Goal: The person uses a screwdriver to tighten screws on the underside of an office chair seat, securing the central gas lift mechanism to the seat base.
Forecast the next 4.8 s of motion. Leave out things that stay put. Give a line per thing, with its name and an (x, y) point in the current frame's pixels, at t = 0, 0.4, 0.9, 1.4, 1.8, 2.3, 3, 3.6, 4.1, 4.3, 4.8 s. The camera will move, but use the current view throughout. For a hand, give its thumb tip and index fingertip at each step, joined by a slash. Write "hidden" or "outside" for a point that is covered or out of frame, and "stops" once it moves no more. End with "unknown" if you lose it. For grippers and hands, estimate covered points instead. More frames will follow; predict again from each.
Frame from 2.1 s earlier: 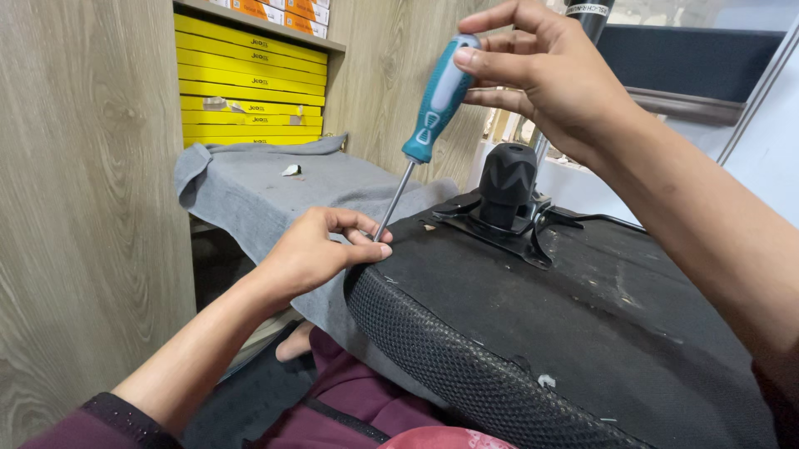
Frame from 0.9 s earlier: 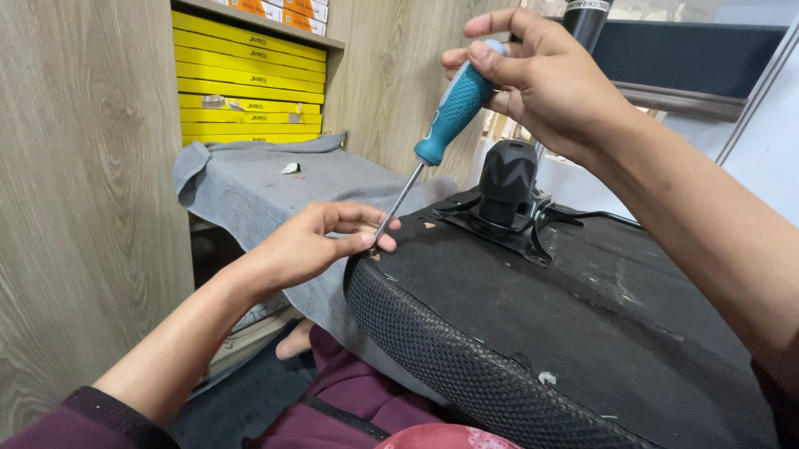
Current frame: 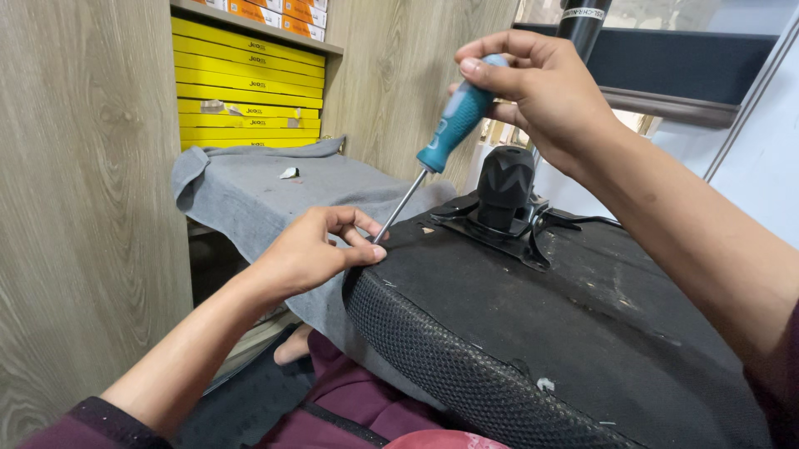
teal and grey screwdriver: (438, 150) (426, 145) (418, 141) (420, 140) (428, 146) (427, 144) (419, 140) stops
left hand: (376, 258)/(378, 242) (372, 252)/(386, 241) (379, 258)/(378, 242) (375, 256)/(386, 243) (376, 262)/(376, 245) (384, 262)/(381, 253) (379, 260)/(382, 249) (374, 254)/(380, 253) (380, 259)/(364, 259) (373, 260)/(374, 250) (377, 260)/(373, 251)
right hand: (468, 67)/(460, 58) (464, 66)/(469, 44) (463, 70)/(451, 32) (468, 64)/(451, 34) (467, 54)/(467, 44) (465, 50)/(461, 36) (463, 46)/(444, 27) (464, 44)/(448, 29) (472, 56)/(466, 27) (469, 59)/(456, 33) (462, 65)/(454, 29)

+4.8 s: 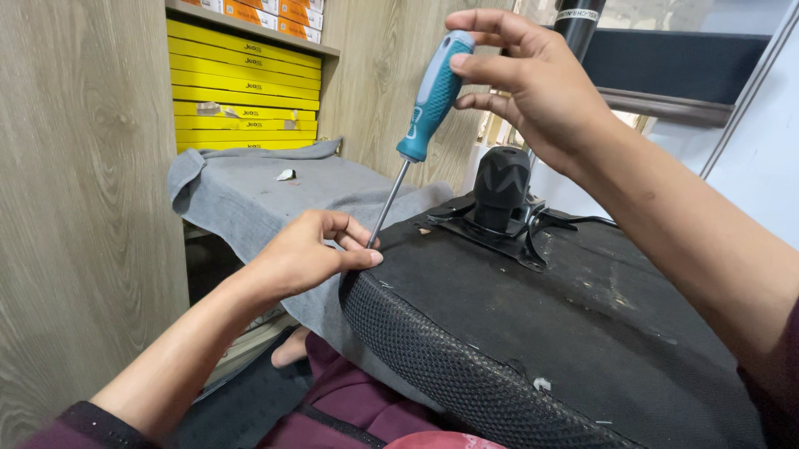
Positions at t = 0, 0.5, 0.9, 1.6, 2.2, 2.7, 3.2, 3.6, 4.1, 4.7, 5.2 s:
right hand: (457, 66)/(449, 30) (458, 64)/(440, 26) (451, 56)/(459, 29) (453, 52)/(449, 21) (465, 59)/(441, 21) (453, 61)/(470, 33) (467, 57)/(456, 38) (475, 69)/(463, 34) (465, 47)/(445, 17) (461, 49)/(435, 2) (461, 47)/(438, 1)

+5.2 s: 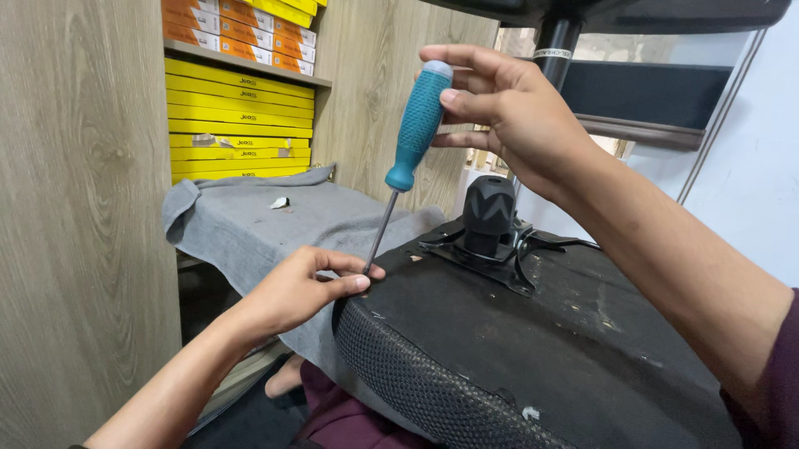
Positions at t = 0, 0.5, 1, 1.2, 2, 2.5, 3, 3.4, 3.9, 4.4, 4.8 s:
right hand: (444, 98)/(422, 57) (443, 99)/(430, 55) (440, 92)/(438, 51) (442, 92)/(421, 56) (444, 87)/(426, 57) (430, 87)/(419, 49) (440, 91)/(424, 54) (432, 89)/(422, 57) (455, 94)/(434, 69) (441, 94)/(432, 50) (438, 96)/(427, 61)

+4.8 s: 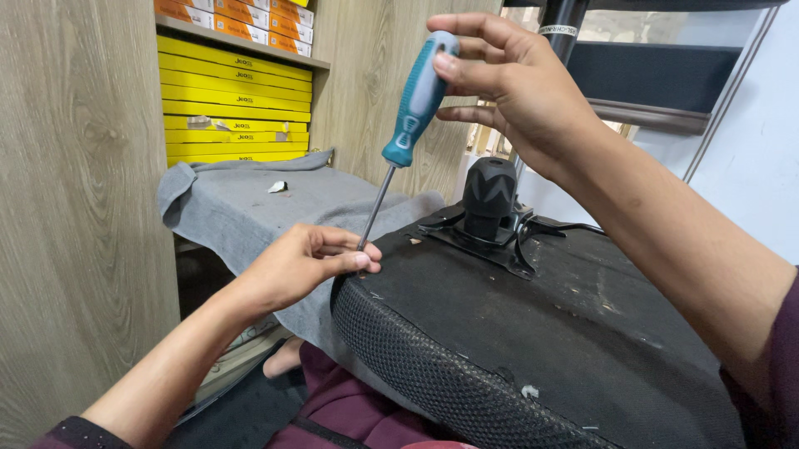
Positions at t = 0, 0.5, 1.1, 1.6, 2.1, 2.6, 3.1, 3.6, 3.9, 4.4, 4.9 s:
left hand: (370, 262)/(378, 256) (359, 258)/(375, 257) (374, 270)/(359, 271) (362, 256)/(369, 260) (375, 264)/(362, 263) (353, 264)/(375, 258) (358, 268)/(363, 259) (355, 259)/(371, 250) (369, 266)/(378, 260) (377, 269)/(363, 265) (358, 263)/(371, 262)
right hand: (439, 68)/(427, 31) (444, 62)/(445, 23) (436, 53)/(433, 21) (449, 56)/(435, 27) (432, 58)/(435, 22) (434, 59)/(419, 18) (423, 66)/(424, 9) (418, 67)/(419, 16) (425, 62)/(416, 11) (424, 58)/(432, 26) (431, 59)/(422, 14)

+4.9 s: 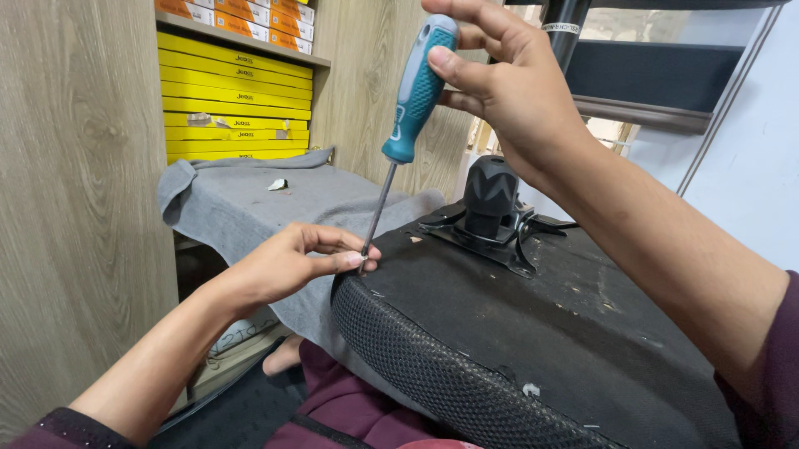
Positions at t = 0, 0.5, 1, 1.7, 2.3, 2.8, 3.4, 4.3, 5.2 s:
teal and grey screwdriver: (403, 137) (407, 139) (403, 136) (410, 161) (482, 175) (598, 230) (717, 275) outside outside
small metal screw: (362, 266) (364, 266) (365, 266) (360, 262) (383, 242) (507, 254) hidden hidden hidden
left hand: (359, 262)/(372, 262) (375, 272)/(361, 268) (364, 261)/(377, 260) (365, 250)/(360, 242) (380, 226)/(401, 210) (501, 241)/(501, 208) (640, 268)/(642, 236) (730, 345)/(702, 310) (719, 348)/(705, 333)
right hand: (435, 57)/(426, 12) (422, 57)/(424, 20) (439, 56)/(424, 16) (414, 102)/(418, 45) (458, 159)/(460, 65) (545, 241)/(534, 197) (649, 284)/(651, 235) outside outside

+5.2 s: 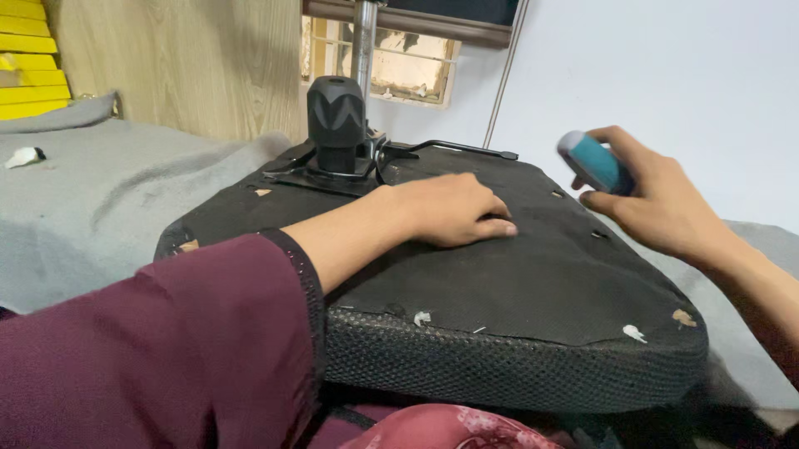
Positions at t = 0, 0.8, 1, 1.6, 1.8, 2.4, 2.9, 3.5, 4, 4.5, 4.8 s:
teal and grey screwdriver: (624, 190) (414, 176) (413, 172) (427, 178) (435, 182) (467, 199) (495, 206) (511, 204) (530, 198) stops
black chair mechanism with gas lift: (340, 143) (334, 150) (334, 148) (351, 154) (362, 157) (387, 164) (404, 170) (412, 170) (416, 170) (420, 169) (422, 170)
left hand: (514, 233)/(504, 222) (302, 79)/(298, 123) (303, 76)/(296, 122) (334, 87)/(322, 134) (344, 91)/(330, 155) (369, 99)/(361, 135) (390, 145)/(376, 144) (403, 181)/(378, 143) (407, 186)/(380, 145) (403, 178)/(387, 145) (388, 142)/(388, 163)
right hand: (580, 197)/(584, 144) (390, 203)/(399, 191) (385, 196)/(389, 177) (413, 201)/(404, 157) (426, 208)/(422, 174) (452, 228)/(446, 185) (477, 231)/(470, 187) (488, 227)/(501, 205) (496, 227)/(511, 220) stops

